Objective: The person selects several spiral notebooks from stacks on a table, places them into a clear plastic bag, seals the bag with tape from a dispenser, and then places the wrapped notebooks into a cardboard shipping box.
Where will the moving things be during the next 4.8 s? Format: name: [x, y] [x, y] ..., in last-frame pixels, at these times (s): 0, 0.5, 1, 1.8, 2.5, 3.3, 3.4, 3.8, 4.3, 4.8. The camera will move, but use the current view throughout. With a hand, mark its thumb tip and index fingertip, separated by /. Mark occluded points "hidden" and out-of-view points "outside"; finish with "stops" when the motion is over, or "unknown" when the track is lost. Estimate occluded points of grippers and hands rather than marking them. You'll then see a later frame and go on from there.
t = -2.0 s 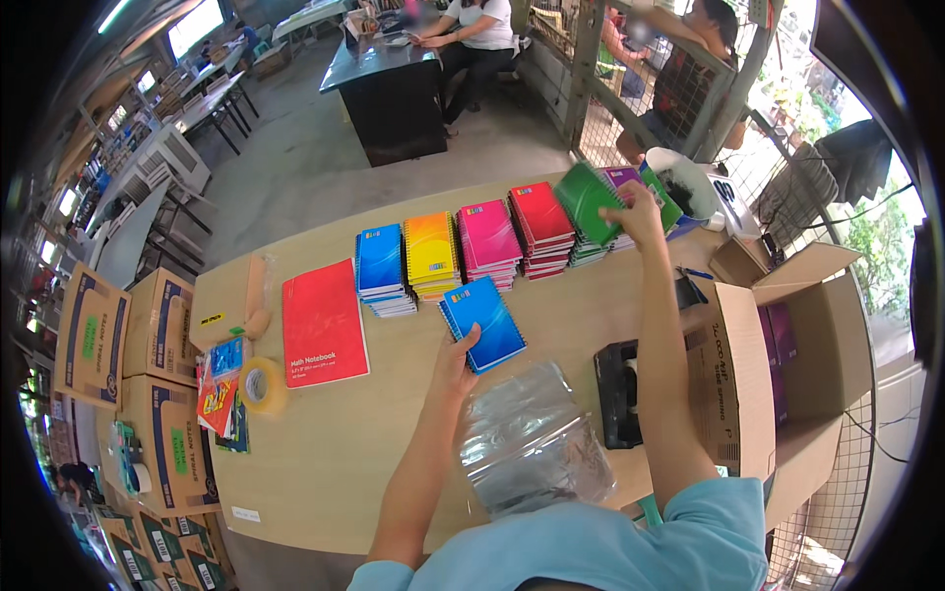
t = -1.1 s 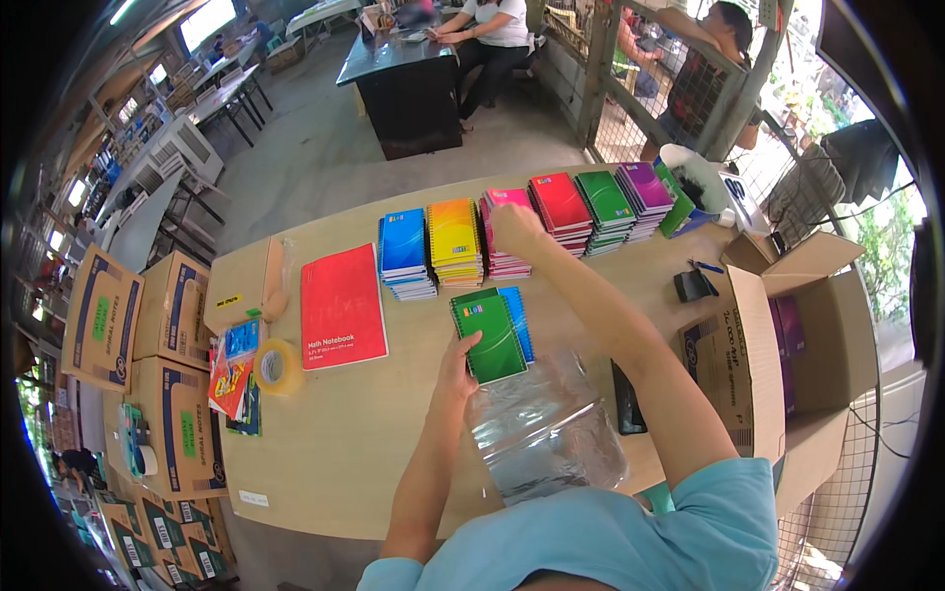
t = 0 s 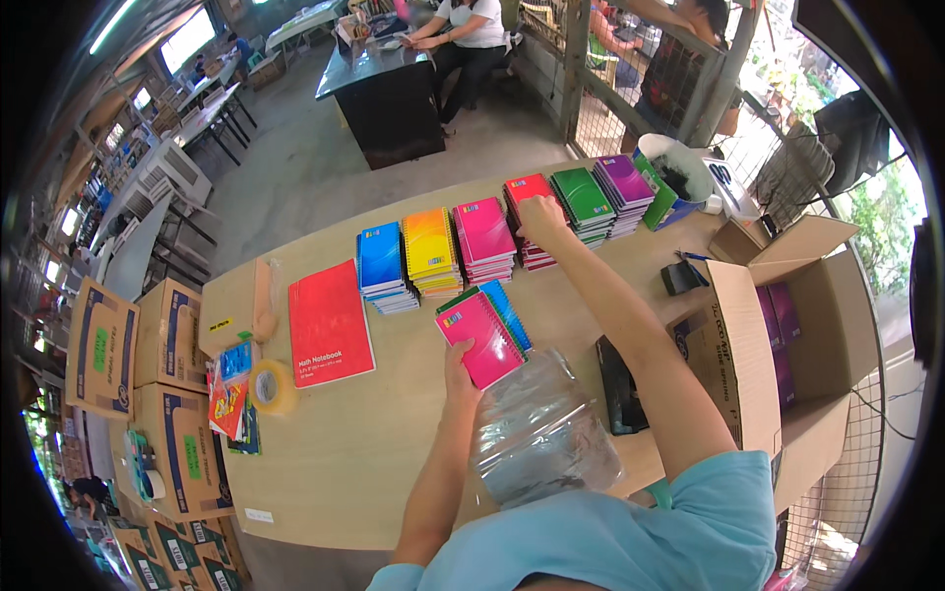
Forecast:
bundle of spiral notebooks with blue cover: [490, 329] [499, 337] [502, 354] [511, 357] [528, 426] [554, 474] [548, 473] [530, 445] [525, 452] [523, 455]
pink spiral notebook: [480, 340] [493, 338] [460, 358] hidden hidden hidden hidden hidden hidden hidden
red spiral notebook: [530, 202] [502, 294] [495, 359] [505, 361] [530, 410] hidden hidden hidden hidden hidden
purple spiral notebook: [623, 179] [623, 179] [623, 179] [633, 174] [514, 447] hidden hidden hidden hidden hidden
left hand: [467, 340]/[469, 325] [487, 335]/[487, 320] [484, 362]/[491, 346] [497, 362]/[498, 347] [485, 439]/[509, 422] [535, 508]/[497, 433] [536, 509]/[501, 428] [540, 474]/[504, 415] [539, 474]/[498, 418] [533, 466]/[507, 434]
right hand: [524, 232]/[530, 220] [522, 344]/[526, 305] [617, 211]/[619, 201] [632, 182]/[636, 168] [517, 482]/[512, 449] [567, 486]/[565, 430] [560, 488]/[562, 427] [533, 481]/[550, 402] [529, 494]/[537, 420] [515, 481]/[533, 425]

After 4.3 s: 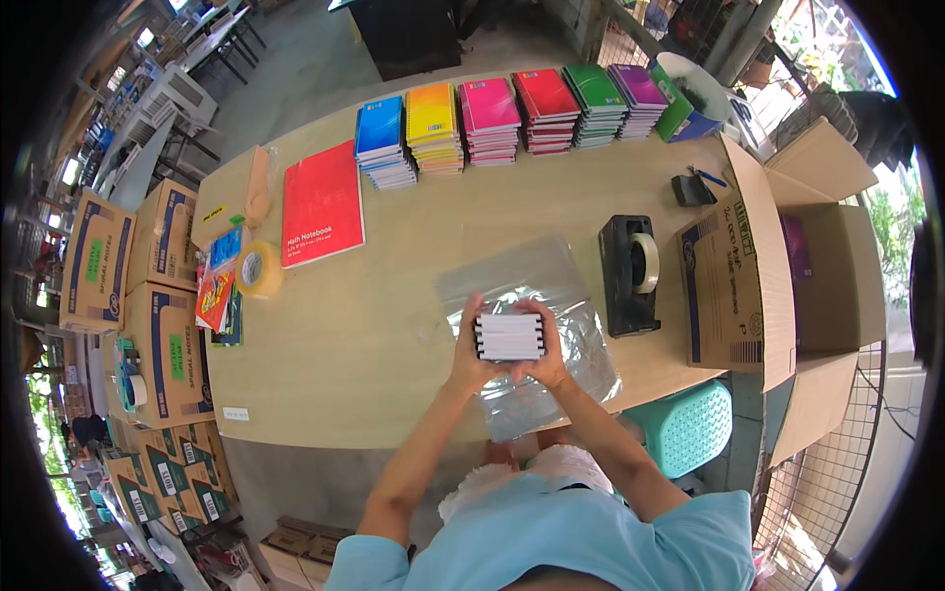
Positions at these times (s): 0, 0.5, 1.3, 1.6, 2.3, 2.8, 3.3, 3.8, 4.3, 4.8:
clear plastic wrapping sheet: [527, 337] [527, 337] [527, 337] [527, 337] [527, 337] [508, 339] stops
left hand: [525, 368]/[483, 300] [518, 359]/[492, 319] [463, 386]/[426, 309] unknown
right hand: [511, 386]/[525, 306] [497, 375]/[521, 313] [500, 341]/[499, 300] [491, 346]/[493, 308] [528, 333]/[538, 305] [531, 405]/[533, 401] [535, 401]/[533, 385] [534, 379]/[520, 352] [569, 299]/[568, 293] [555, 278]/[563, 277]

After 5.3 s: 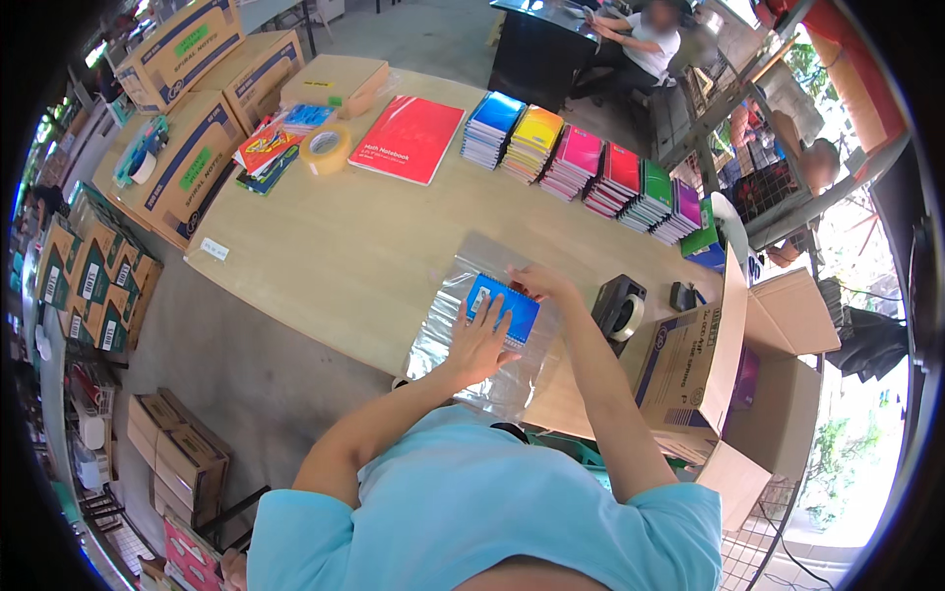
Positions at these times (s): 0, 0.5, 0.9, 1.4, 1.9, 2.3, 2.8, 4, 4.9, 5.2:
left hand: [517, 354]/[511, 310] [512, 370]/[508, 324] [509, 376]/[506, 329] [508, 375]/[506, 328] [507, 374]/[505, 328] [504, 367]/[506, 323] [503, 368]/[510, 333] [459, 329]/[479, 304] [470, 336]/[485, 317] [472, 336]/[488, 318]
right hand: [508, 268]/[513, 290] [507, 272]/[514, 299] [531, 275]/[532, 271] [529, 269]/[530, 264] [531, 265]/[532, 258] [519, 280]/[513, 274] [498, 309]/[493, 304] [488, 345]/[494, 316] [563, 349]/[568, 341] [615, 350]/[608, 356]

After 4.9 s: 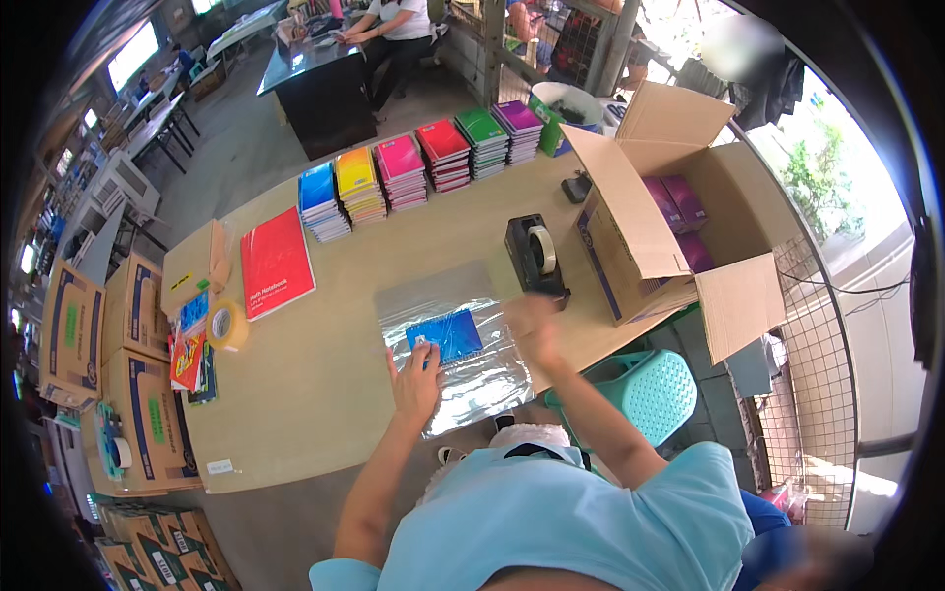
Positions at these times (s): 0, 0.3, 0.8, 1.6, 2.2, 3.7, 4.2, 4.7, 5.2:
left hand: [436, 372]/[432, 350] [437, 371]/[434, 348] [437, 372]/[433, 350] [431, 395]/[440, 389] [466, 375]/[412, 347] [441, 398]/[443, 354] [436, 406]/[447, 352] [434, 400]/[451, 355] [448, 392]/[447, 351]
right hand: [508, 319]/[506, 310] [550, 281]/[550, 289] [463, 339]/[466, 329] [425, 337]/[416, 284] [446, 373]/[443, 327] [467, 332]/[465, 332] [452, 344]/[449, 339] [444, 347]/[420, 316] [444, 349]/[431, 278]

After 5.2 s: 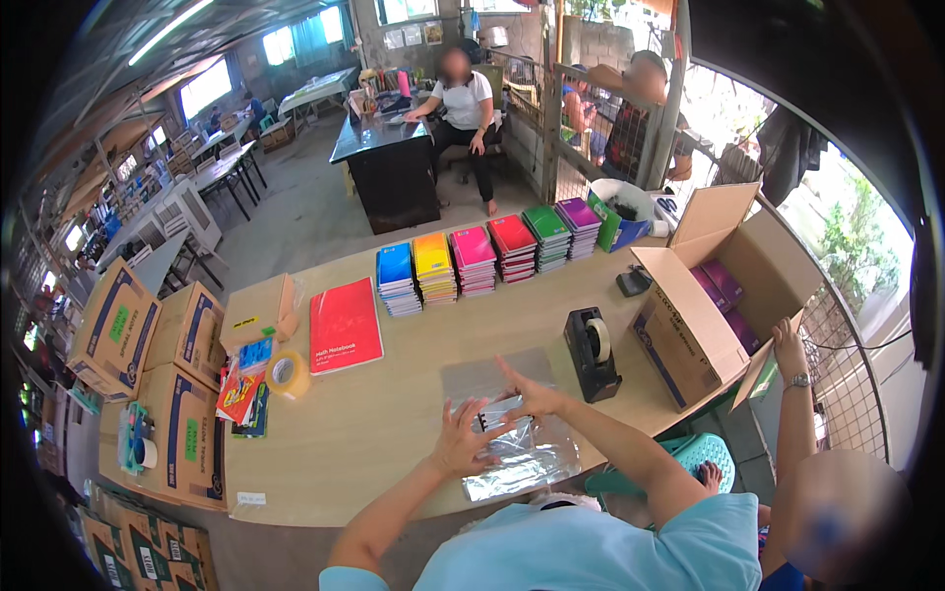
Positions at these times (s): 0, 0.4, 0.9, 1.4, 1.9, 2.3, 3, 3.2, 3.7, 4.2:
left hand: [506, 460]/[510, 423] [503, 453]/[508, 420] [504, 444]/[511, 423] [504, 444]/[507, 423] [508, 443]/[509, 422] [500, 434]/[503, 422] [492, 447]/[508, 422] [498, 439]/[504, 421] [505, 422]/[502, 422] [504, 425]/[501, 423]
right hand: [506, 422]/[500, 358] [505, 416]/[500, 355] [544, 418]/[538, 394] [520, 414]/[524, 390] [524, 409]/[529, 387] [528, 423]/[523, 389] [519, 429]/[519, 415] [533, 402]/[537, 385] [534, 418]/[538, 399] [510, 422]/[516, 414]

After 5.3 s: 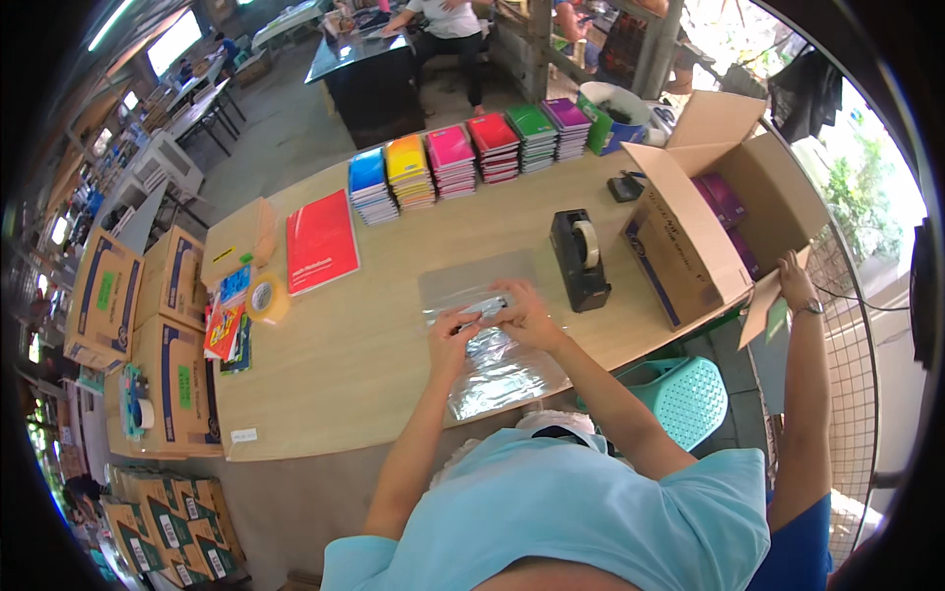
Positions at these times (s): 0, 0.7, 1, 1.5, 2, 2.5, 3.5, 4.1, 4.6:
bundle of spiral notebooks with blue cover: [484, 312] [488, 322] [487, 320] [493, 333] [493, 327] [483, 338] [495, 325] stops
clear plastic wrapping sheet: [484, 315] [489, 325] [487, 325] [497, 336] [493, 329] [482, 340] [495, 326] stops
left hand: [480, 328]/[479, 314] [485, 329]/[482, 324] [485, 332]/[484, 326] [485, 332]/[460, 287] [504, 361]/[470, 314] [463, 349]/[448, 297] [495, 358]/[489, 338] [484, 378]/[498, 330] [481, 393]/[509, 343]
right hand: [503, 325]/[490, 318] [590, 307]/[588, 311] [505, 318]/[510, 331] [497, 340]/[506, 355] [502, 355]/[506, 305] [548, 339]/[539, 281] [509, 286]/[518, 267] [523, 312]/[510, 309] [497, 332]/[494, 328]

